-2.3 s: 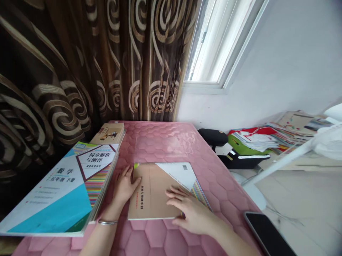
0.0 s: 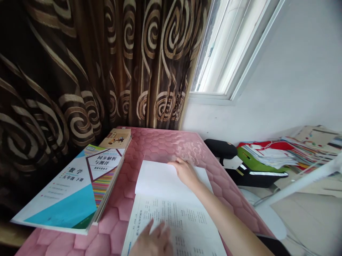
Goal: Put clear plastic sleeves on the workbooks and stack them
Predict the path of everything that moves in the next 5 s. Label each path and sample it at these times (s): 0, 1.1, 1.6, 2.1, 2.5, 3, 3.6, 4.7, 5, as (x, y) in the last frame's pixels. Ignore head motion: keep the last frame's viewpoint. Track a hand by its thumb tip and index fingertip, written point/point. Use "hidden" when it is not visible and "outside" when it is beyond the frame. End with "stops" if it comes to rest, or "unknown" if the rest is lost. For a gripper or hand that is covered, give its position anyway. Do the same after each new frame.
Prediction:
tan-backed workbook: (172, 202) (174, 208) (172, 212) (172, 210) (172, 211) (171, 209) (172, 212) stops
clear plastic sleeve: (170, 156) (170, 164) (166, 172) (165, 170) stops
left hand: (166, 244)/(174, 228) (146, 164)/(146, 165) (142, 177)/(143, 177) unknown
right hand: (177, 166)/(168, 164) (152, 189)/(156, 183) (146, 201)/(149, 185) (143, 200)/(147, 182) (143, 196)/(147, 180) (166, 193)/(165, 184) unknown

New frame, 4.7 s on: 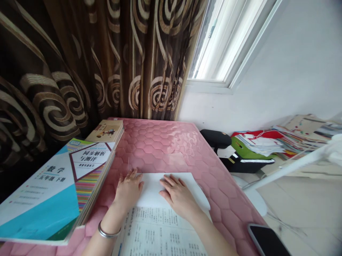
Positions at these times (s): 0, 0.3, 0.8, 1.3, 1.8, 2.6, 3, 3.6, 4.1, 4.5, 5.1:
tan-backed workbook: (165, 208) (164, 209) (164, 208) (165, 208) (166, 206) (167, 203) (167, 202) (167, 201) (167, 202) (169, 204) (166, 204)
clear plastic sleeve: (158, 164) (158, 165) (158, 164) (158, 164) (159, 163) (156, 159) (155, 157) (157, 157) (157, 159) stops
right hand: (161, 191)/(159, 182) (161, 191)/(159, 182) (161, 191)/(159, 183) (163, 189)/(161, 180) (195, 177)/(194, 174) (192, 176)/(187, 174) (191, 173)/(187, 172) (194, 174)/(189, 174) (192, 171)/(193, 170) (191, 173)/(191, 179) (193, 172)/(194, 179)

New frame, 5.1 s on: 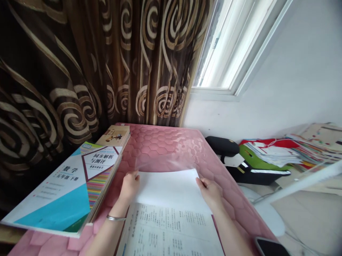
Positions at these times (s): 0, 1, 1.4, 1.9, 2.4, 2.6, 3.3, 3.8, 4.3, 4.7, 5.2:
tan-backed workbook: (170, 209) (170, 205) (170, 202) (171, 204) (170, 205) (169, 204) (171, 205) (171, 205) (170, 204) stops
left hand: (137, 176)/(139, 171) (136, 175)/(131, 176) (136, 172)/(132, 174) (137, 176)/(135, 185) (136, 178)/(135, 187) (135, 178)/(135, 187) (136, 177)/(136, 184) stops

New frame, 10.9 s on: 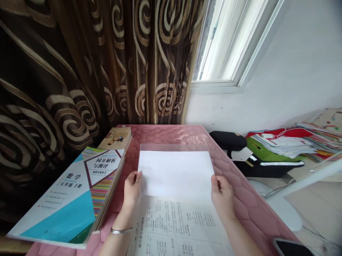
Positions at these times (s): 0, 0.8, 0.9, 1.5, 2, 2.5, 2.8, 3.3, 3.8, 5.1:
clear plastic sleeve: (174, 149) (170, 163) (170, 163) (170, 163) (170, 162) (167, 161) (168, 160) (167, 160) (166, 161) (169, 162)
left hand: (141, 171)/(141, 177) (140, 177)/(141, 184) stops
right hand: (212, 176)/(212, 183) (207, 180)/(204, 185) (207, 181)/(203, 185) (207, 182)/(205, 187) (206, 181)/(205, 185) (204, 179)/(202, 182) (203, 179)/(201, 185) (204, 178)/(201, 183) (203, 178)/(200, 182) (203, 177)/(205, 181)

